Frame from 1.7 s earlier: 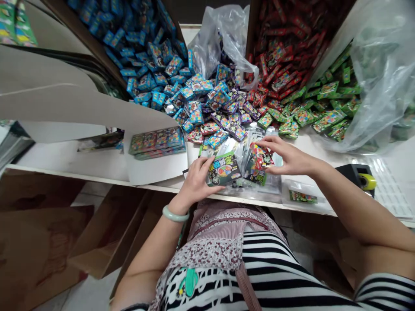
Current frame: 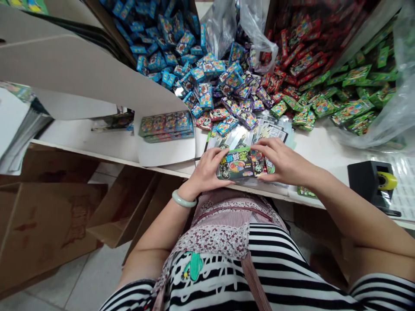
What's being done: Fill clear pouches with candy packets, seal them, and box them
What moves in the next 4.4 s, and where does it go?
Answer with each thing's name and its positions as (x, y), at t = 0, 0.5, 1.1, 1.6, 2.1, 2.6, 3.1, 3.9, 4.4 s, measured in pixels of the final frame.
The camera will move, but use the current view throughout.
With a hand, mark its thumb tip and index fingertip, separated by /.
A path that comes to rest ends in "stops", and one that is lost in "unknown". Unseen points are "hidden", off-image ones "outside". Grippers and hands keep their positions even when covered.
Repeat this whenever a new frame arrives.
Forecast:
black and green printed pouch: (235, 164) (231, 160) (222, 157) (222, 157) (228, 161) (228, 166) (216, 165) (216, 158) (227, 167)
red candy packet: (258, 162) (247, 154) hidden hidden hidden hidden hidden hidden hidden
purple candy packet: hidden hidden (247, 117) (265, 138) (252, 156) (244, 163) hidden hidden hidden
blue candy packet: (226, 125) (226, 125) (226, 125) (226, 125) (226, 125) (226, 125) (221, 129) (241, 143) (249, 162)
left hand: (233, 183)/(230, 148) (232, 179)/(224, 145) (225, 176)/(214, 143) (225, 176)/(214, 143) (228, 180)/(220, 146) (228, 183)/(221, 149) (218, 186)/(206, 150) (220, 178)/(204, 146) (226, 186)/(217, 151)
right hand: (258, 175)/(248, 150) (246, 169)/(242, 145) (245, 118)/(250, 115) (257, 146)/(261, 126) (257, 167)/(244, 146) (244, 176)/(239, 150) (225, 125)/(224, 123) (240, 150)/(243, 125) (245, 163)/(241, 147)

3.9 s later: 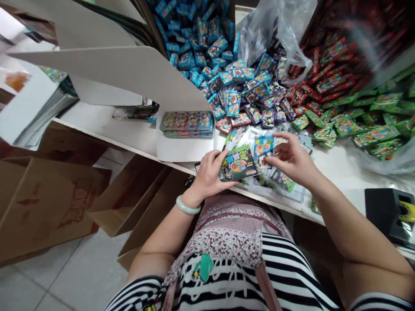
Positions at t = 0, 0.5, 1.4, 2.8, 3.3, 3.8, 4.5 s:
black and green printed pouch: (237, 163) (248, 174) (253, 195) (253, 199) (255, 190) (258, 191) (266, 195)
blue candy packet: (263, 151) (272, 172) (256, 168) hidden hidden hidden hidden
blank sticker backing sheet: (335, 206) (335, 206) (335, 206) (335, 206) (333, 205) (331, 193) hidden
left hand: (238, 184)/(229, 149) (244, 192)/(241, 156) (248, 184)/(245, 162) (250, 181)/(251, 176) (246, 168)/(247, 165) (251, 167)/(251, 164) (264, 171)/(260, 170)
right hand: (267, 159)/(272, 135) (271, 173)/(266, 156) (271, 178)/(271, 169) (265, 183)/(264, 182) (324, 209)/(330, 202) (331, 180)/(325, 180) (291, 174)/(293, 179)

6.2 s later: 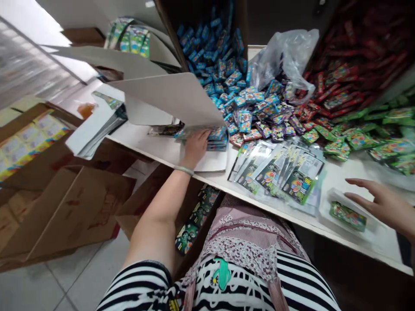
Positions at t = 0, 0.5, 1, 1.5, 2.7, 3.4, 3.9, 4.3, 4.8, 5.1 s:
sheet of oval stickers: hidden hidden hidden outside (331, 195) (300, 201) (300, 198) (295, 199) stops
left hand: (205, 141)/(209, 131) (243, 159)/(243, 147) unknown

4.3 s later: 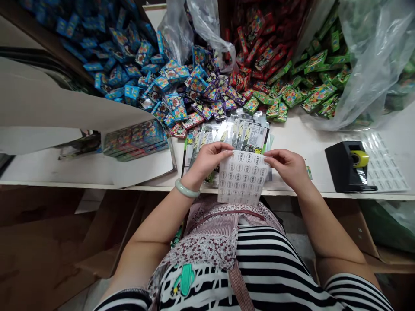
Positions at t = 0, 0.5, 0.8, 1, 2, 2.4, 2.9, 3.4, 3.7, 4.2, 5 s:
left hand: (234, 154)/(233, 152) (252, 160)/(252, 158) (250, 163)/(250, 164) (250, 162)/(249, 165) (252, 160)/(251, 165) (246, 160)/(249, 155) (243, 160)/(247, 155) (246, 160)/(245, 159) (244, 158)/(242, 162) (247, 160)/(246, 162) (238, 160)/(238, 157)
right hand: (263, 159)/(263, 157) (259, 161)/(260, 159) (258, 164)/(260, 163) (259, 164)/(260, 164) (257, 162)/(256, 163) (260, 161)/(258, 157) (253, 162)/(252, 159) (256, 161)/(255, 160) (256, 160)/(255, 161) (249, 160)/(249, 161) (249, 161)/(247, 161)

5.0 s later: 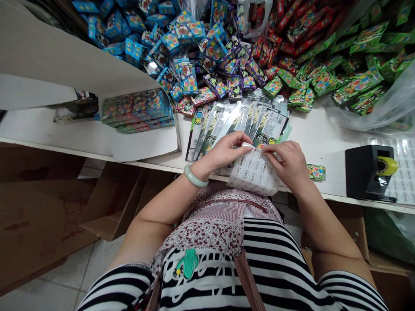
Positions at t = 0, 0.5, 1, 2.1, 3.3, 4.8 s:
green candy packet: (315, 172) (315, 172) (315, 172) (315, 172) (300, 166) hidden
sheet of oval stickers: (255, 171) (254, 172) (255, 174) (252, 175) (313, 160) (297, 178)
left hand: (253, 149)/(252, 146) (249, 148)/(249, 151) (248, 148)/(246, 151) (252, 148)/(245, 154) (294, 127)/(295, 126) (224, 160)/(223, 141)
right hand: (264, 153)/(261, 152) (264, 153)/(261, 149) (260, 152)/(258, 152) (255, 151)/(253, 152) (303, 173)/(301, 166) (236, 124)/(240, 110)

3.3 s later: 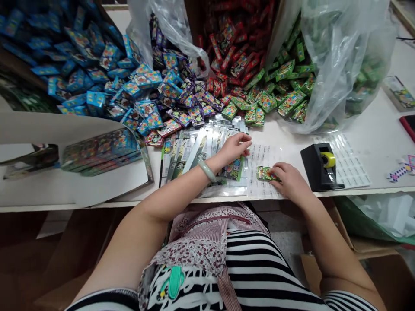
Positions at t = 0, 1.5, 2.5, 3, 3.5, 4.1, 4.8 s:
green candy packet: (267, 174) hidden hidden hidden (263, 182) stops
sheet of oval stickers: (267, 168) (249, 188) stops
black and green printed pouch: hidden (212, 167) (173, 171) (171, 170) (176, 168) (190, 196) (183, 221)
left hand: (250, 142)/(250, 141) (197, 183)/(193, 165) (165, 170)/(168, 160) (171, 174)/(172, 155) (150, 168)/(155, 157) (174, 184)/(166, 157) (162, 189)/(168, 190)
right hand: (271, 179)/(268, 173) (204, 147)/(205, 135) (174, 156)/(190, 142) (167, 167)/(177, 165) (172, 185)/(175, 165) (202, 208)/(207, 199) (196, 181)/(204, 180)

